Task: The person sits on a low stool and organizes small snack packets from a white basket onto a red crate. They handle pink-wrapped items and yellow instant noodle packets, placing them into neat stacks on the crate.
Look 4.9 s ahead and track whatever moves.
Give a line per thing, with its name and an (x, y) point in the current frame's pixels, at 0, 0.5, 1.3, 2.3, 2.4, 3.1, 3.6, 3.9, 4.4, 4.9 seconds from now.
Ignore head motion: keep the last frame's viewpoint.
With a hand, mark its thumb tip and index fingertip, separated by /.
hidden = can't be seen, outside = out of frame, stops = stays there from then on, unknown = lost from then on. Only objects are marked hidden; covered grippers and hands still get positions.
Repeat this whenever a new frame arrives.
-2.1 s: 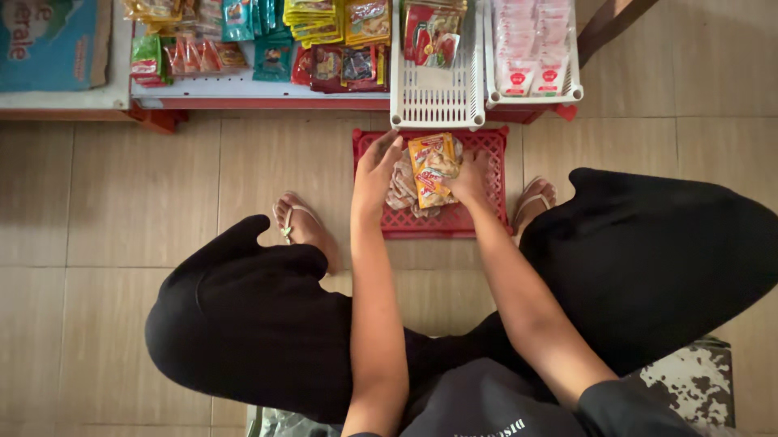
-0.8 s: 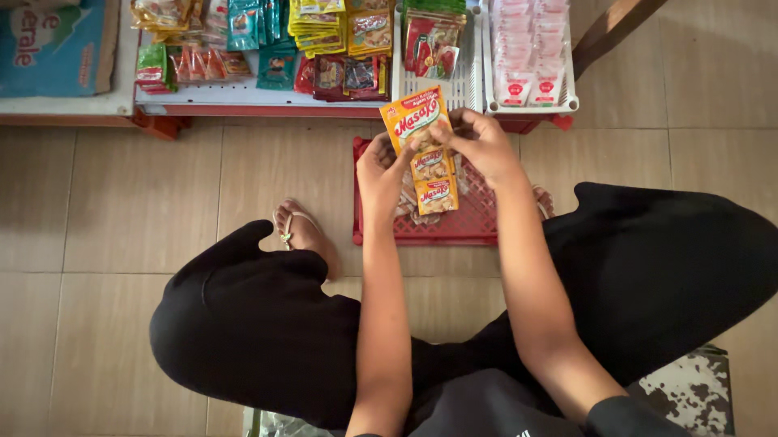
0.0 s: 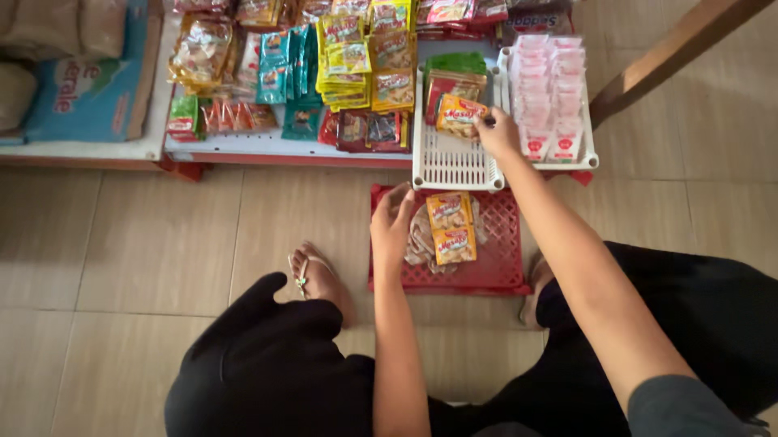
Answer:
yellow Masako sachet: (461, 117) (447, 109) (443, 104) (439, 137) stops
strip of yellow Masako sachets: (452, 228) (452, 228) (452, 228) (436, 226) (439, 228) (407, 226) (384, 229) (383, 220) (472, 229) (451, 217)
checkered cloth rag: (425, 240) (425, 240) (425, 240) (429, 253) (431, 257) (439, 259) (422, 273) (423, 278) (391, 243) (391, 243)
left hand: (409, 194)/(406, 185) (409, 189)/(409, 180) (410, 184)/(409, 177) (414, 223)/(417, 220) (412, 224)/(413, 220) (348, 220)/(330, 209) (374, 236)/(373, 233) (379, 236)/(377, 221) (464, 237)/(459, 225) (443, 222)/(437, 213)
right hand: (473, 119)/(482, 120) (444, 125)/(472, 109) (444, 127)/(482, 97) (439, 240)/(450, 222) (443, 240)/(453, 216) (423, 217)/(419, 206) (403, 225)/(398, 207) (462, 209)/(458, 201) (488, 195)/(496, 178) (471, 202)/(493, 176)

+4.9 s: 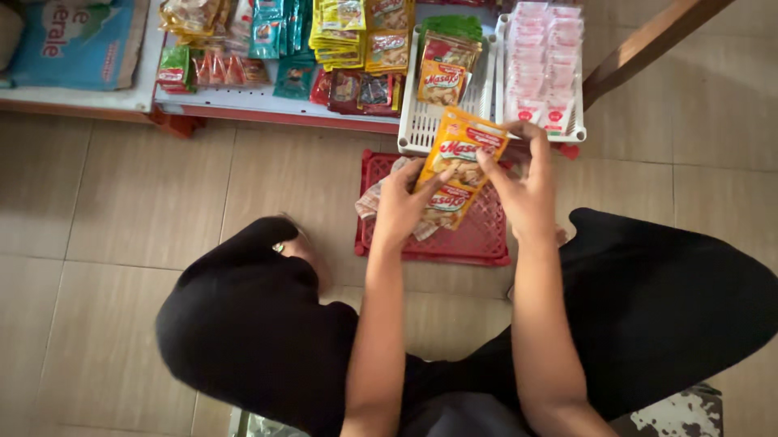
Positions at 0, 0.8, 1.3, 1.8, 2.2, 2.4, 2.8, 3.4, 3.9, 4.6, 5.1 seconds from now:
strip of yellow Masako sachets: (457, 168) (479, 176) (542, 157) (530, 161) (524, 175) (518, 174) (505, 186) (457, 208) (451, 196) (471, 182) (479, 188)
yellow Masako sachet: hidden hidden hidden hidden hidden hidden hidden (519, 190) (506, 183) (513, 133) (520, 121)
left hand: (448, 174)/(443, 166) (456, 170)/(462, 166) (458, 206)/(460, 204) (444, 194)/(439, 182) (482, 223)/(477, 169) (477, 198)/(482, 141) (501, 173)/(502, 163) (468, 197)/(465, 179) (471, 169)/(472, 154) (479, 178)/(464, 169) (485, 174)/(466, 179)
right hand: (479, 154)/(504, 128) (491, 150)/(491, 132) (608, 81)/(624, 71) (568, 102)/(569, 87) (542, 126)/(532, 116) (565, 111)/(556, 104) (555, 100)/(544, 75) (491, 196)/(484, 175) (498, 168)/(486, 170) (513, 132)/(501, 118) (528, 112)/(514, 114)

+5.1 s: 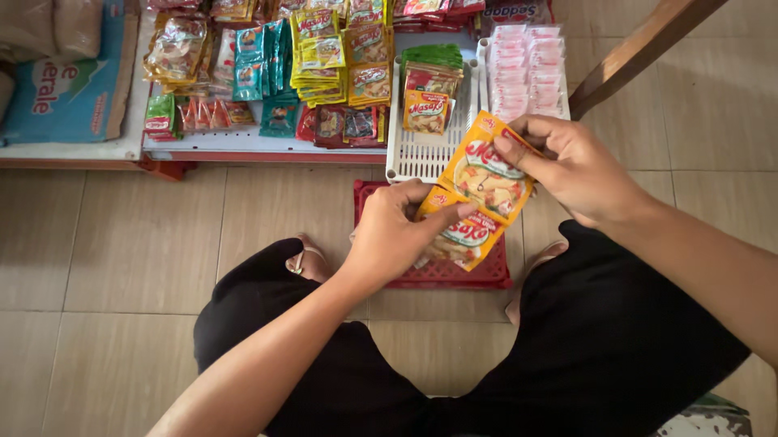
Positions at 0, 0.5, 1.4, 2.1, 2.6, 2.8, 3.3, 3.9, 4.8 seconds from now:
strip of yellow Masako sachets: (459, 231) (432, 228) (429, 208) (430, 207) (439, 197) (453, 178) (479, 208) (474, 217) (439, 215)
yellow Masako sachet: (492, 166) (504, 83) (428, 99) (419, 93) (438, 104) stops
yellow Masako sachet: hidden hidden hidden hidden hidden hidden (520, 153) (507, 160) (499, 94)
left hand: (466, 210)/(448, 215) (443, 204)/(437, 193) (437, 194)/(442, 186) (441, 192)/(442, 186) (436, 156)/(440, 153) (461, 145)/(456, 123) (474, 208)/(475, 194) (462, 189)/(462, 200) (425, 184)/(422, 183)
right hand: (503, 145)/(489, 147) (517, 79)/(517, 76) (435, 105)/(433, 91) (431, 125)/(428, 78) (455, 75)/(459, 45) (465, 172)/(462, 136) (529, 162)/(513, 145) (498, 123)/(493, 134) (506, 87)/(508, 73)

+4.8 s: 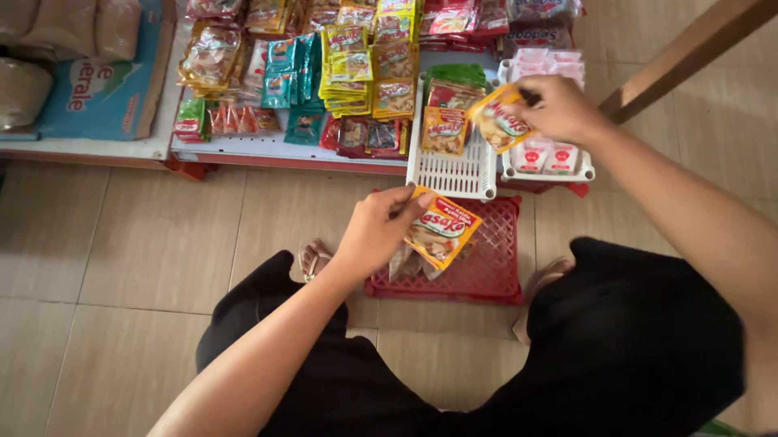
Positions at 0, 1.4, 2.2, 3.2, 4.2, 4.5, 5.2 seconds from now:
strip of yellow Masako sachets: (440, 231) (440, 208) (511, 223) (502, 206) (492, 208) (493, 212) (505, 196)
yellow Masako sachet: (502, 118) (444, 136) stops
left hand: (427, 200)/(425, 199) (432, 172)/(425, 175) (502, 239)/(486, 191) (487, 199)/(478, 204) (490, 195)/(471, 196) (492, 193)/(463, 201) (512, 180)/(488, 187)
right hand: (508, 112)/(511, 98) (493, 109)/(488, 107) (529, 199)/(532, 176) (523, 139)/(516, 149) (502, 132)/(502, 141) (504, 129)/(508, 139) (527, 114)/(527, 126)

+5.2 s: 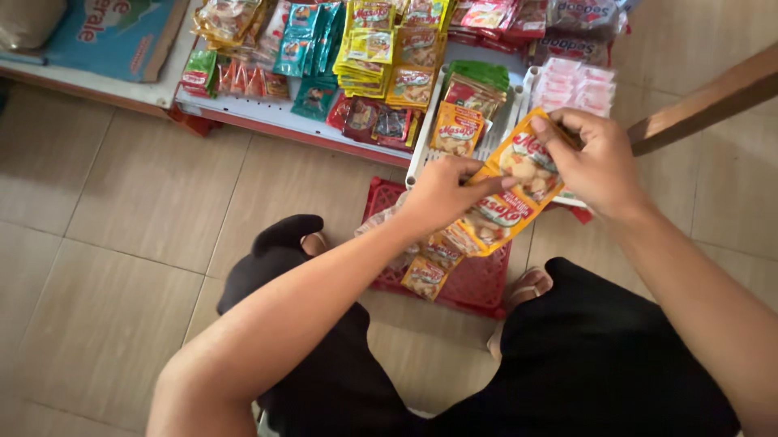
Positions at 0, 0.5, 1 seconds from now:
left hand: (509, 189)/(486, 192) (502, 180)/(475, 192) (498, 173)/(483, 178)
right hand: (536, 125)/(535, 137) (523, 119)/(525, 127) (511, 112)/(507, 120)

